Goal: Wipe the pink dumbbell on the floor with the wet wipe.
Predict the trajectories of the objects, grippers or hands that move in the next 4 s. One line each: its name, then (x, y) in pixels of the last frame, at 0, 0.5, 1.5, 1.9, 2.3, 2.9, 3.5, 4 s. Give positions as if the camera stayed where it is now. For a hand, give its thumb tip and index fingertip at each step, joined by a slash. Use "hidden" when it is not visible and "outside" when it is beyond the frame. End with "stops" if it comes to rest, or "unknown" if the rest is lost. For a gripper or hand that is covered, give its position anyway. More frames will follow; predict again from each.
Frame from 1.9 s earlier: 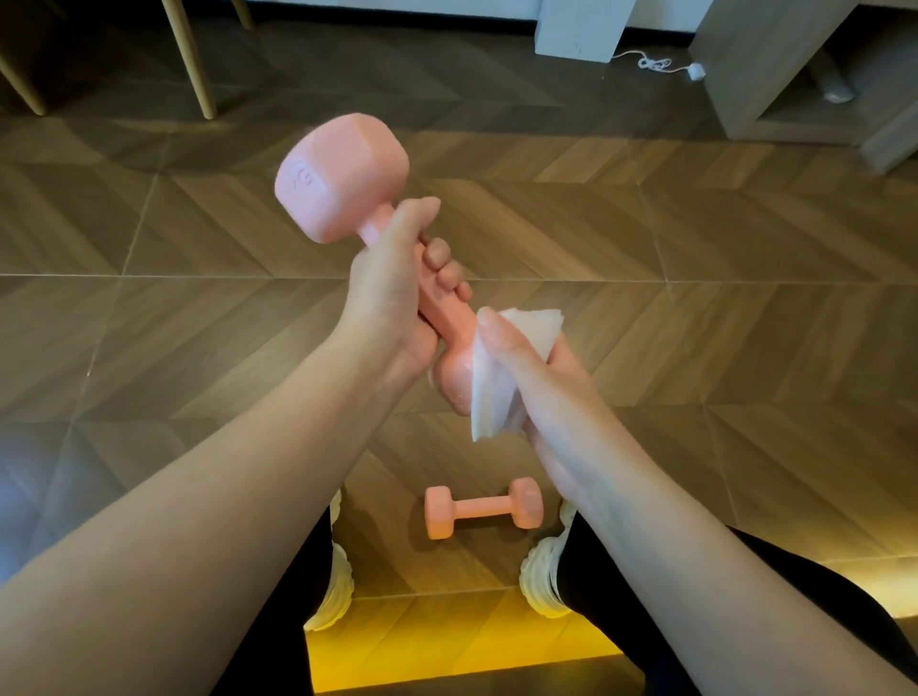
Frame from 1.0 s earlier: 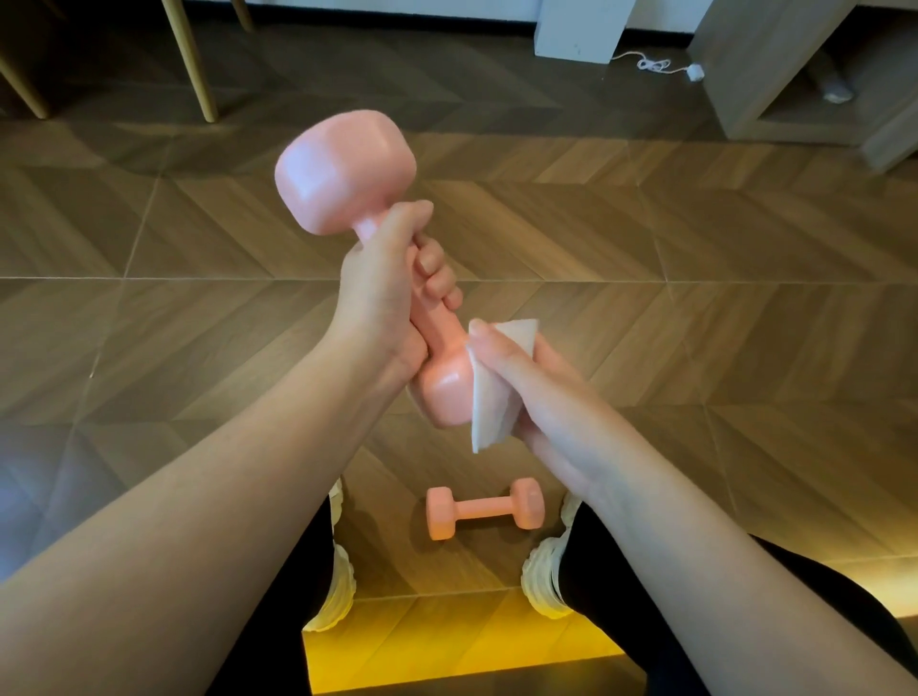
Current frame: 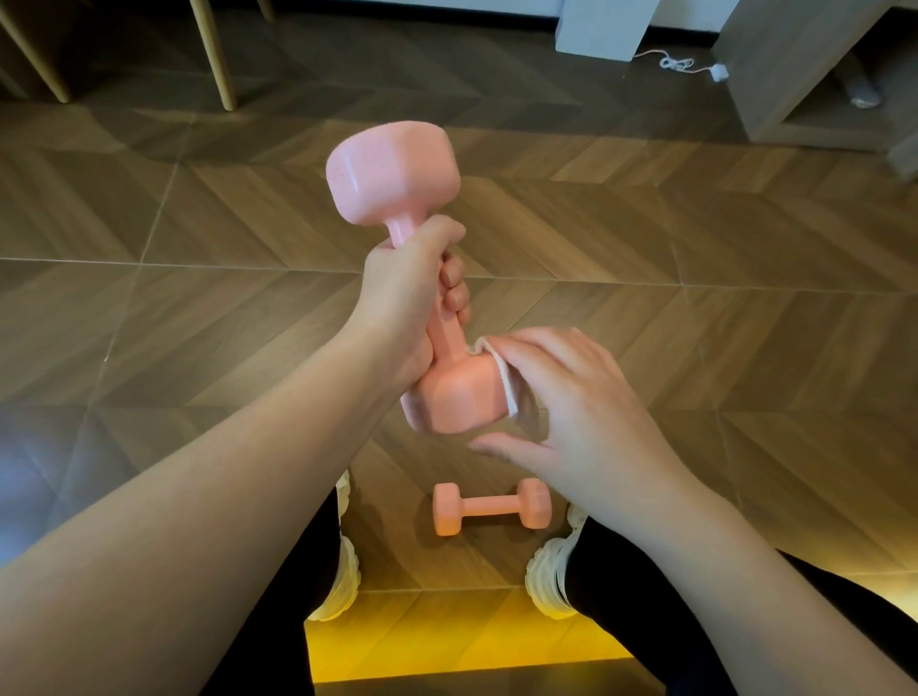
pink dumbbell: (427, 284) (434, 285) (430, 283) (443, 290) (454, 282) (457, 264) (444, 278) (460, 270)
white wet wipe: (508, 379) (507, 372) (485, 363) (477, 353) (489, 349) (501, 339) (483, 345) (505, 351)
left hand: (463, 236)/(443, 252) (467, 239)/(448, 253) (470, 227)/(444, 253) (490, 243)/(461, 262) (497, 236)/(464, 253) (502, 213)/(488, 245) (488, 217)/(463, 241) (509, 216)/(492, 234)
right hand: (467, 443)/(478, 349) (477, 432)/(492, 359) (459, 437)/(469, 354) (449, 444)/(464, 369) (468, 427)/(484, 364) (489, 409)/(501, 352) (456, 434)/(470, 361) (471, 413)/(512, 359)

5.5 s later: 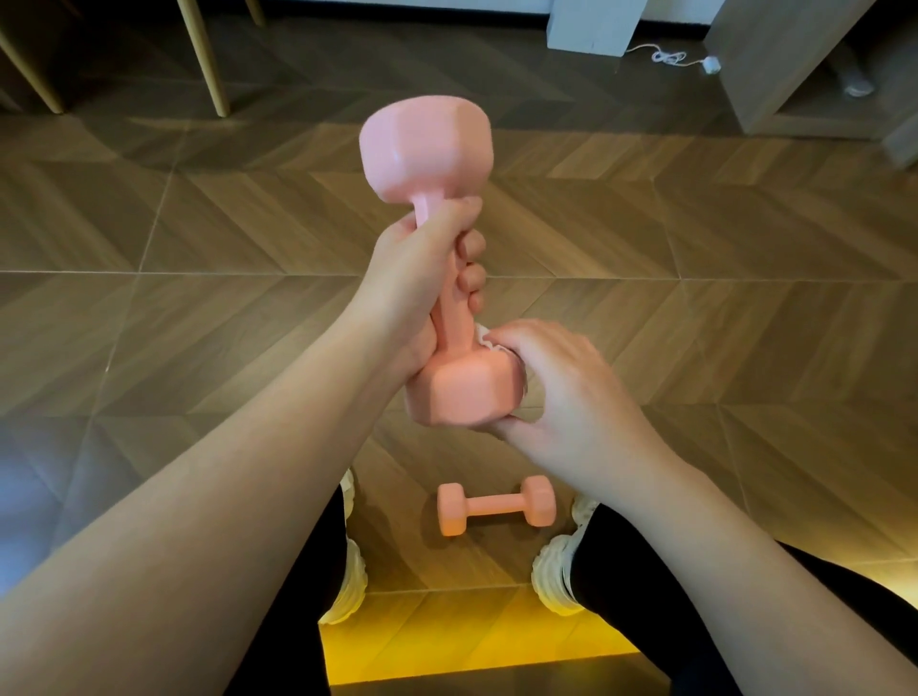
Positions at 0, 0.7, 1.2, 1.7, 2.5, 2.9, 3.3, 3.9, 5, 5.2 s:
pink dumbbell: (446, 270) (454, 276) (454, 273) (440, 287) (413, 284) (410, 281) (429, 285) (442, 280) (451, 320) (463, 327)
white wet wipe: (491, 342) (487, 347) (489, 339) (477, 347) (481, 364) (480, 358) (489, 370) (490, 349) (503, 355) (499, 368)
left hand: (483, 207)/(469, 224) (492, 220)/(479, 237) (485, 204)/(479, 242) (465, 217)/(460, 243) (450, 213)/(429, 233) (445, 213)/(423, 233) (471, 224)/(447, 240) (479, 212)/(461, 240) (482, 258)/(470, 272) (497, 265)/(490, 278)
right hand: (464, 422)/(482, 345) (457, 428)/(489, 364) (455, 428)/(483, 353) (445, 441)/(465, 361) (451, 425)/(465, 349) (455, 422)/(461, 345) (461, 431)/(469, 359) (459, 421)/(489, 360) (530, 326)/(504, 348) (484, 373)/(477, 362)

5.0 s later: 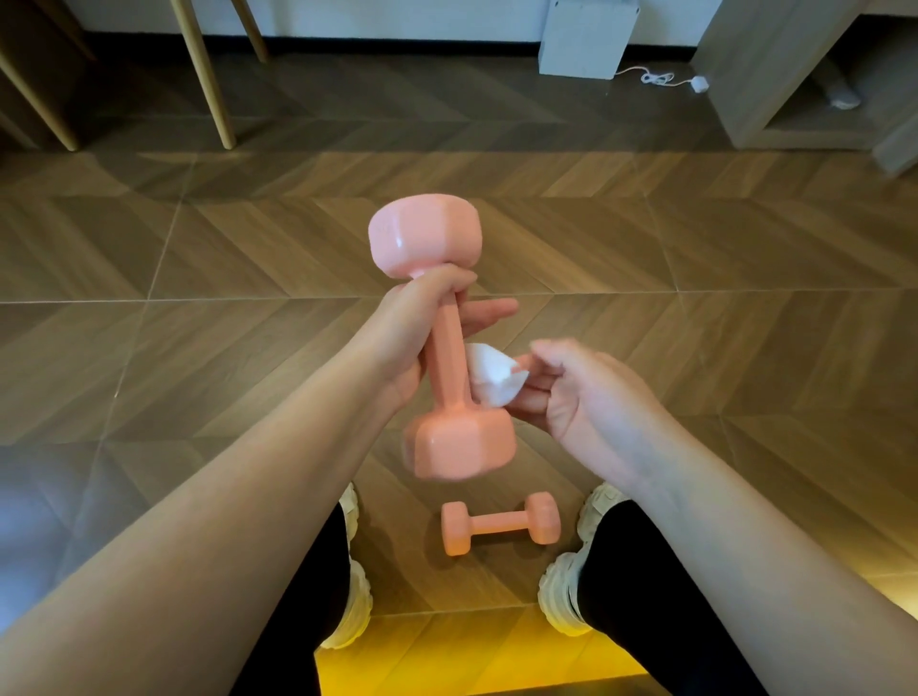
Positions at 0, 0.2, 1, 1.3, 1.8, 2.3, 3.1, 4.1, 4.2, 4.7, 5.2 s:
pink dumbbell: (445, 342) (456, 349) (582, 270) (581, 277) (583, 273) (585, 278) (581, 281) (605, 275) (605, 273) (599, 277) (614, 254)
white wet wipe: (495, 375) (491, 387) (544, 293) (555, 287) (591, 252) (602, 270) (600, 269) (622, 267) (626, 267) (622, 265) (589, 264)
left hand: (473, 282)/(462, 296) (488, 288)/(481, 301) (524, 292)/(544, 331) (541, 304)/(536, 331) (534, 304)/(525, 309) (552, 348)/(511, 259) (531, 272)/(528, 316) (540, 359)/(542, 246) (533, 353)/(552, 244) (535, 289)/(541, 307) (545, 303)/(547, 294)
right hand: (521, 346)/(495, 369) (476, 393)/(470, 382) (542, 297)/(533, 291) (563, 274)/(552, 263) (636, 227)/(590, 219) (642, 247)/(606, 235) (630, 239)/(601, 231) (662, 247)/(620, 236) (663, 243)/(624, 235) (646, 236)/(617, 233) (574, 268)/(554, 252)

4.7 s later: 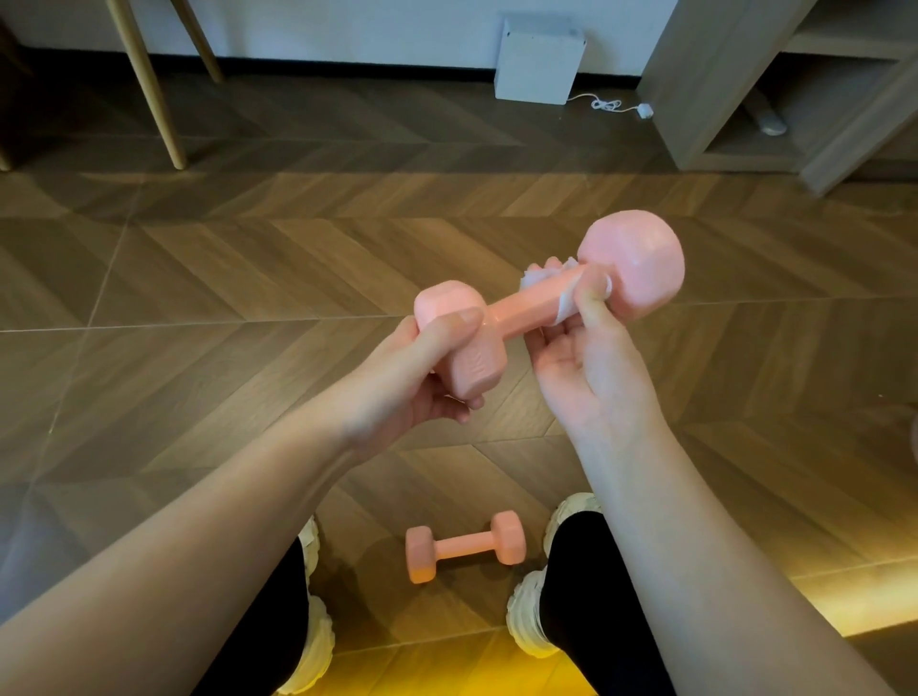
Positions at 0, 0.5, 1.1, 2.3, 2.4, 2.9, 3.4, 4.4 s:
pink dumbbell: (538, 304) (549, 283) (552, 286) (531, 274) (539, 278) (546, 283) (544, 283) (541, 290)
white wet wipe: (559, 291) (526, 292) (526, 296) (508, 297) (517, 298) (523, 297) (516, 301) (526, 302)
left hand: (472, 319)/(486, 333) (480, 334)/(490, 320) (460, 308)/(480, 314) (478, 341)/(433, 287) (490, 371)/(440, 285) (475, 335)/(461, 298) (480, 330)/(462, 298) (504, 376)/(445, 284)
right hand: (579, 265)/(555, 260) (508, 298)/(495, 280) (511, 297)/(500, 282) (504, 298)/(487, 280) (503, 298)/(493, 281) (512, 296)/(503, 281) (501, 299)/(498, 280) (527, 282)/(507, 282)

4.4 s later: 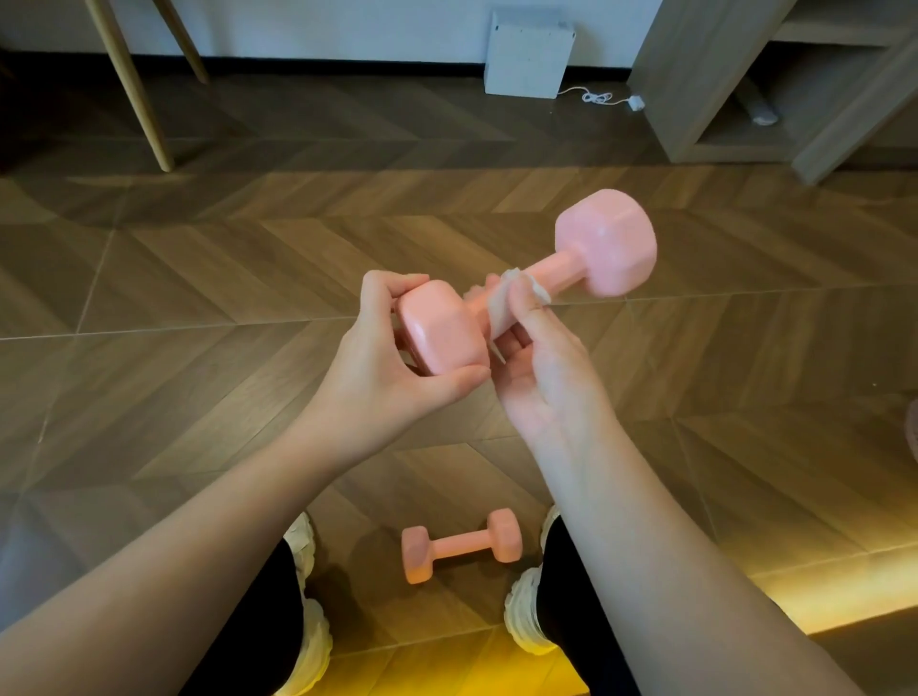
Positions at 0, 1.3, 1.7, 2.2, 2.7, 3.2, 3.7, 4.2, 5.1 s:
pink dumbbell: (526, 287) (506, 286) (519, 287) (512, 302) (520, 279) (517, 299) (515, 295) (505, 285) (527, 302)
white wet wipe: (512, 300) (490, 301) (504, 301) (527, 291) (506, 292) (534, 287) (518, 290) (485, 299) (552, 292)
left hand: (490, 376)/(428, 283) (451, 341)/(450, 337) (449, 327)/(482, 339) (431, 299)/(477, 348) (455, 323)/(467, 342) (445, 333)/(469, 356) (426, 318)/(472, 367) (421, 306)/(478, 372) (460, 381)/(430, 276)
right hand: (512, 280)/(493, 279) (486, 294)/(470, 284) (497, 299)/(476, 290) (543, 262)/(530, 259) (492, 287)/(483, 281) (546, 265)/(531, 256) (526, 267)/(512, 262) (469, 300)/(457, 292) (573, 261)/(540, 266)

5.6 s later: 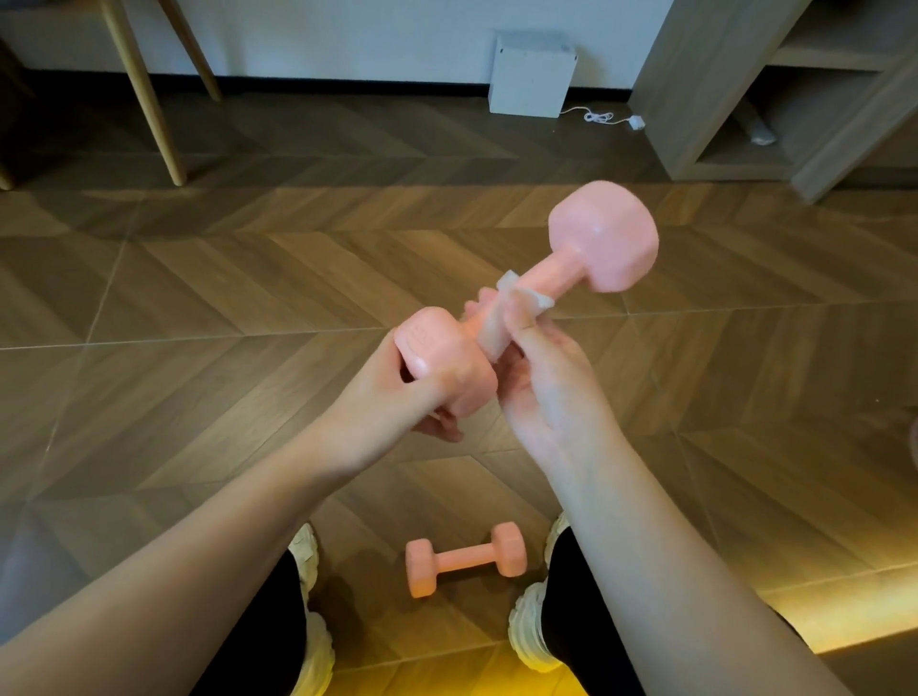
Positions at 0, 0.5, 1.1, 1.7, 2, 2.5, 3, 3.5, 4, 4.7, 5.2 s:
pink dumbbell: (525, 299) (526, 311) (466, 378) (460, 392) (454, 392) (411, 377) (389, 392) (393, 392) (400, 392) stops
white wet wipe: (516, 303) (527, 312) (475, 355) (473, 363) (480, 368) (492, 376) (486, 391) (471, 401) (468, 405) (504, 460) (517, 482)
left hand: (470, 373)/(473, 355) (485, 395)/(453, 358) (473, 401)/(474, 418) (473, 396)/(462, 420) (477, 403)/(459, 420) (423, 378)/(413, 397) (397, 394)/(387, 405) (401, 393)/(390, 405) (409, 395)/(393, 405) (445, 429)/(434, 399) (512, 536)/(490, 548)
right hand: (506, 301)/(487, 290) (521, 292)/(513, 294) (470, 325)/(465, 329) (460, 335)/(458, 344) (465, 342)/(472, 352) (491, 372)/(483, 368) (486, 388)/(481, 385) (471, 393)/(469, 391) (466, 395)/(468, 393) (495, 453)/(498, 456) (509, 477)/(509, 475)

